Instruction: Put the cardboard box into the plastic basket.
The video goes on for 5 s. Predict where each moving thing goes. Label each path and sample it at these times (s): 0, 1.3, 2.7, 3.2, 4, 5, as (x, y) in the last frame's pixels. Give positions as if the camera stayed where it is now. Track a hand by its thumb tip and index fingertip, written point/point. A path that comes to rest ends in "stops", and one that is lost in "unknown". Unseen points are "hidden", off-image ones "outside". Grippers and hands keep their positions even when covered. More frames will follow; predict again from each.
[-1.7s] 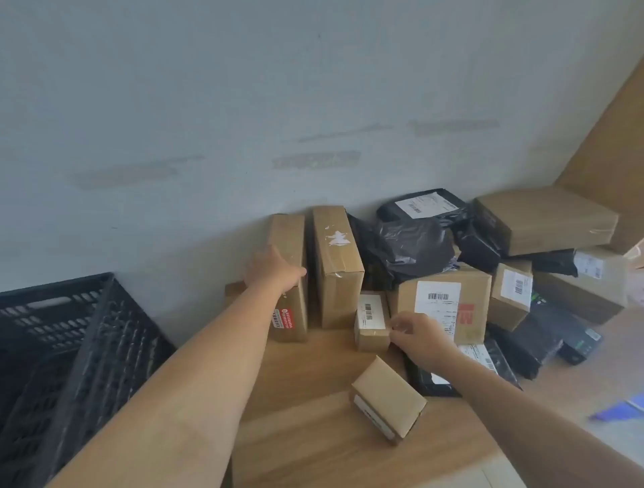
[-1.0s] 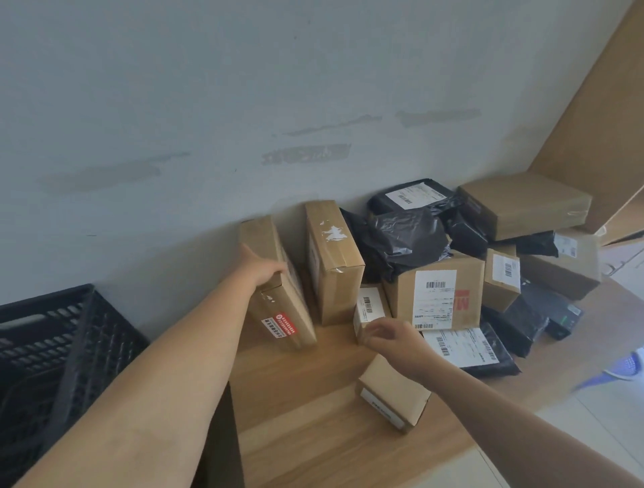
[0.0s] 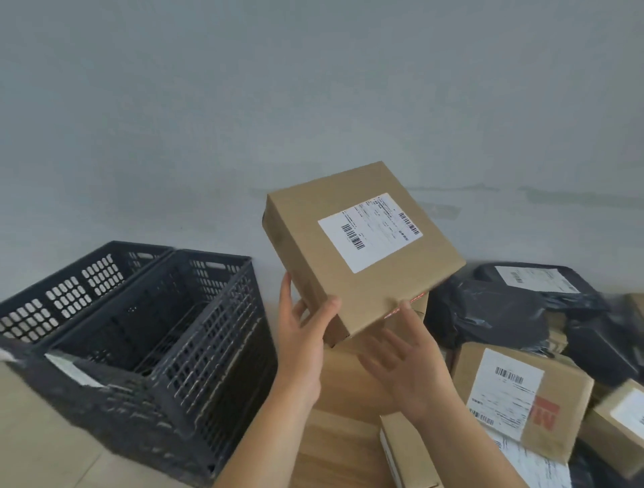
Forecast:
flat cardboard box with red sticker: (360, 249) (504, 313) (236, 435) outside outside outside
left hand: (338, 298)/(291, 268) (413, 312)/(393, 267) outside/(123, 445) outside outside outside
right hand: (397, 302)/(387, 306) (623, 417)/(591, 353) (331, 479)/(318, 403) outside outside (1, 346)/(15, 331)

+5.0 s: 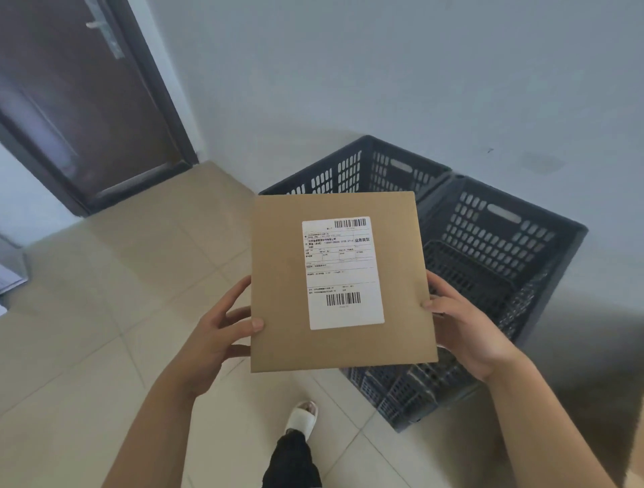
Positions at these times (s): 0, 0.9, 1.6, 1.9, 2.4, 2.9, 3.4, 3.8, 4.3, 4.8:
flat cardboard box with red sticker: (340, 281) (443, 190) (474, 260) (467, 271) (464, 266) (465, 264) (460, 268) stops
left hand: (263, 323)/(257, 273) (392, 187)/(387, 168) (424, 220)/(408, 198) (412, 225)/(406, 201) (413, 224)/(407, 200) (414, 223)/(407, 201) (396, 202)/(400, 191) (385, 242)/(397, 239) (501, 422)/(520, 425) outside
right hand: (419, 303)/(402, 271) (433, 216)/(418, 238) (457, 267)/(451, 287) (448, 273)/(443, 294) (441, 277)/(438, 287) (441, 275)/(437, 286) (434, 256)/(431, 258) (408, 294)/(407, 291) outside outside

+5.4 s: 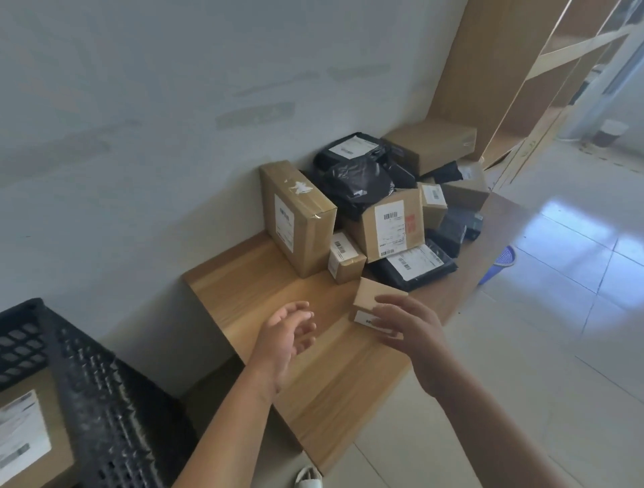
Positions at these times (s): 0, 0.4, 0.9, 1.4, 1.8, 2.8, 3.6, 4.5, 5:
flat cardboard box with torn white patch: (297, 217) (295, 216) (294, 220) (278, 209) (287, 222) (298, 214) (310, 246) outside outside
left hand: (307, 316)/(310, 308) (279, 310)/(281, 303) (278, 315)/(277, 308) (313, 259)/(292, 273) (338, 242)/(297, 243) (377, 239)/(298, 220) (410, 306)/(326, 296) outside outside
right hand: (377, 308)/(372, 301) (305, 217)/(313, 201) (289, 205)/(295, 181) (337, 188)/(341, 165) (362, 234)/(359, 210) (429, 189)/(403, 173) (432, 231)/(406, 213) (465, 444)/(418, 439) outside

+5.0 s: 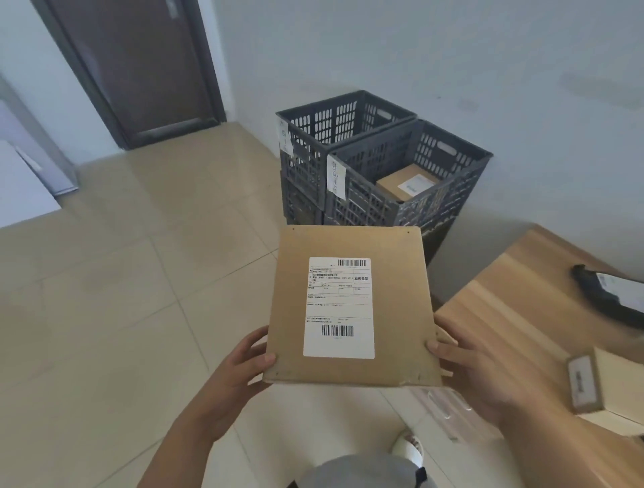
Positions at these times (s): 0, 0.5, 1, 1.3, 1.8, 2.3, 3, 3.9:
flat cardboard box with torn white patch: (352, 304) (329, 271) (331, 185) (333, 153) (363, 94) (397, 124) (421, 167) (422, 167)
left hand: (281, 361)/(281, 327) (264, 318)/(267, 296) (284, 206)/(276, 201) (290, 170)/(283, 165) (326, 115)/(324, 104) (363, 107)/(364, 115) (370, 146)/(370, 130) (371, 145)/(370, 130)
right hand: (428, 349)/(417, 314) (392, 301)/(393, 279) (380, 212)/(376, 200) (379, 171)/(383, 176) (365, 117)/(364, 131) (389, 138)/(378, 154) (407, 172)/(405, 181) (405, 172)/(403, 184)

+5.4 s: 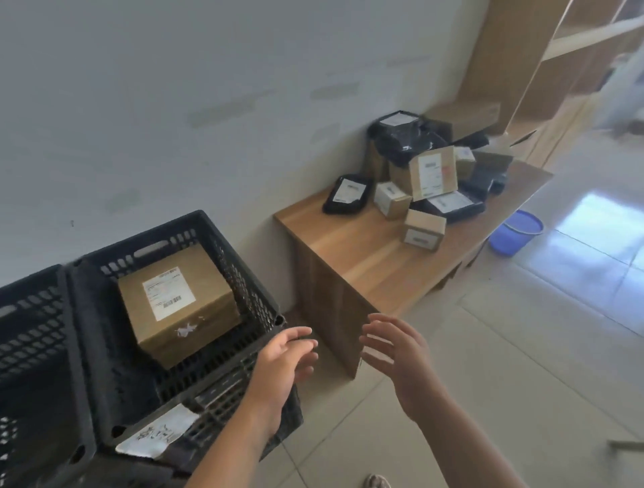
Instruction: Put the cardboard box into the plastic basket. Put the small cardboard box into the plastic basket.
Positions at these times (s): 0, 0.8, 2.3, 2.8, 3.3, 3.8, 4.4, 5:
small cardboard box: (424, 229) (424, 229) (430, 210) (443, 202) (485, 176) (467, 178) (479, 164) (482, 188)
left hand: (309, 345)/(315, 335) (446, 254)/(446, 250) (438, 193)/(420, 192) (447, 192)/(432, 183) (493, 188)/(495, 141) (463, 172)/(457, 184) (490, 166)/(456, 166) (498, 192)/(460, 189)
right hand: (372, 328)/(366, 320) (508, 259)/(500, 256) (448, 203)/(439, 215) (457, 192)/(450, 206) (489, 172)/(479, 158) (499, 178)/(479, 150) (510, 153)/(487, 137) (516, 174)/(488, 158)

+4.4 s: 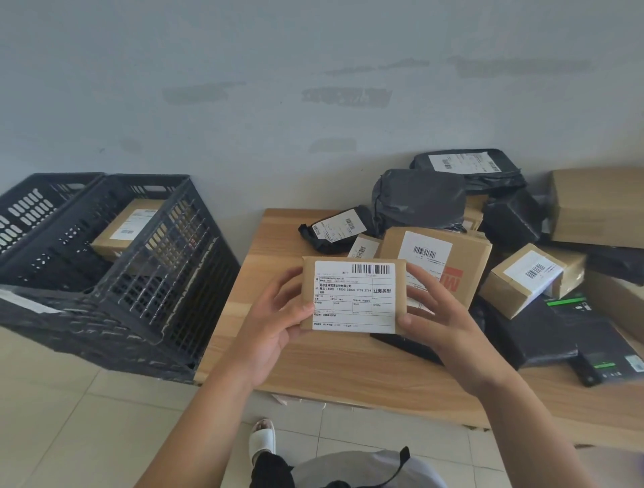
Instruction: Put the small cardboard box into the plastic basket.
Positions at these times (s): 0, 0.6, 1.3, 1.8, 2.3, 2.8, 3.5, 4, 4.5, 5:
small cardboard box: (354, 295) (300, 333) outside outside outside outside (112, 268) (143, 271) stops
left hand: (317, 308)/(309, 272) (263, 355)/(259, 305) outside outside outside outside (108, 265)/(111, 266) (139, 274)/(146, 277) (145, 276)/(149, 277) (146, 275)/(149, 277)
right hand: (386, 315)/(401, 260) (343, 357)/(344, 293) (24, 451)/(38, 387) outside outside/(14, 280) (34, 263)/(38, 233) (117, 254)/(147, 247) (118, 254)/(142, 248) stops

